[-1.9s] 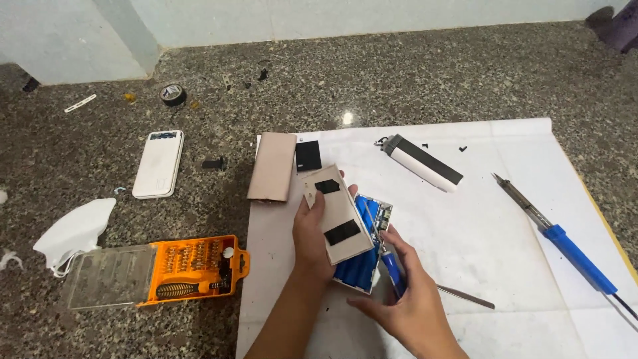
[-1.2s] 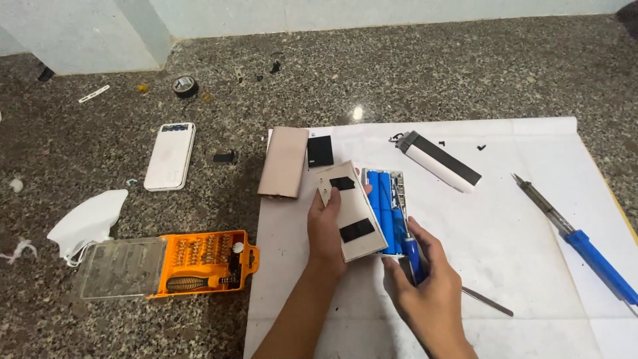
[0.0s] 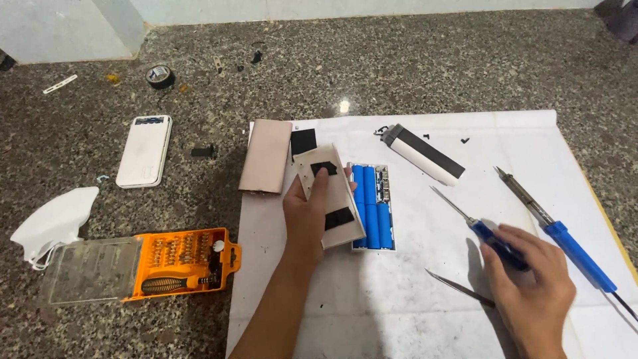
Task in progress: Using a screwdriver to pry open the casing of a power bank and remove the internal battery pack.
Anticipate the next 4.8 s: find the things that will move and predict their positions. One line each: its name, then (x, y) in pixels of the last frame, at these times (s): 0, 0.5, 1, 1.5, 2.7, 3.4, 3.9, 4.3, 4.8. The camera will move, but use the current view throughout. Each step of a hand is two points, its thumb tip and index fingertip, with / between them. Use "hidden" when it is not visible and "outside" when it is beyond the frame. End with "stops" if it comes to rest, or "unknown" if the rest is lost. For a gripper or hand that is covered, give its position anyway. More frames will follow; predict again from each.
white casing cover with black foam pads: (330, 196) (335, 200) (342, 204) (379, 235) (434, 285) stops
metal tweezers: (463, 288) (463, 290) (470, 282) (480, 268) (481, 281) (480, 283) (488, 282) (482, 278) (480, 282)
left hand: (327, 170)/(330, 163) (334, 173)/(341, 166) (330, 175)/(345, 171) (385, 207)/(386, 204) (441, 284)/(438, 251) (441, 284)/(436, 254) (438, 281)/(435, 248) (439, 282)/(434, 252) (440, 283)/(435, 257)
right hand: (487, 249)/(497, 233) (452, 293)/(459, 277) (464, 280)/(469, 277) (493, 277)/(490, 269) (463, 268)/(461, 282) (462, 274)/(468, 293) (469, 273)/(469, 288) (464, 268)/(463, 281) (463, 271)/(462, 289)

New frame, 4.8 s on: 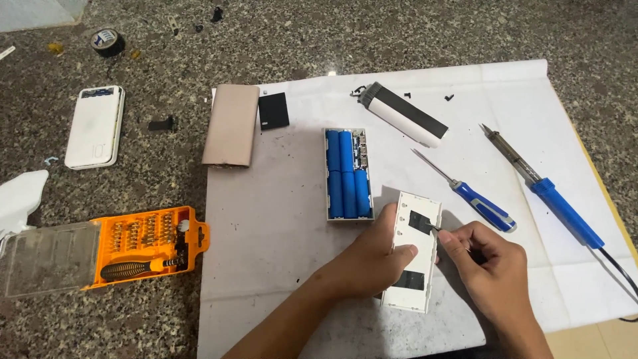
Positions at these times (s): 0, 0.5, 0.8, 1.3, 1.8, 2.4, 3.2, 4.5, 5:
metal tweezers: (462, 244) (460, 249) (459, 249) (462, 244) (459, 245) (461, 276) (457, 288) (455, 280) (457, 291)
left hand: (418, 248)/(415, 221) (418, 248)/(415, 219) (419, 248)/(414, 217) (418, 246)/(415, 214) (418, 248)/(414, 217) (415, 245)/(411, 211) (415, 248)/(416, 217) (415, 241)/(409, 207) (415, 246)/(412, 211)
right hand: (443, 235)/(443, 253) (442, 239)/(445, 261) (439, 243)/(446, 265) (446, 234)/(443, 252) (442, 236)/(451, 259) (435, 274)/(452, 292) (428, 292)/(449, 303) (431, 277)/(453, 296) (431, 285)/(457, 304)

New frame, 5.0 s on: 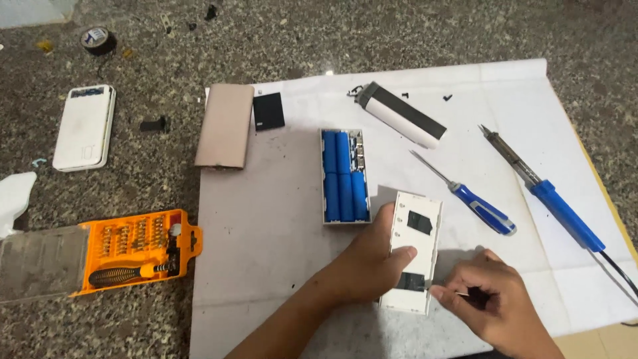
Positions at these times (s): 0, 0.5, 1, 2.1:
white casing cover with black foam pads: (412, 252) (412, 248) (409, 236) (357, 130)
open power bank with blue battery cells: (344, 177) (344, 177) (344, 177) (288, 138)
metal tweezers: (458, 293) (475, 272) (479, 235) (473, 233)
left hand: (414, 248)/(411, 211) (415, 243)/(412, 208) (414, 235)/(417, 202) (356, 126)/(338, 103)
right hand: (431, 287)/(457, 306) (458, 269)/(465, 282) (477, 237)/(478, 224) (493, 227)/(497, 216)

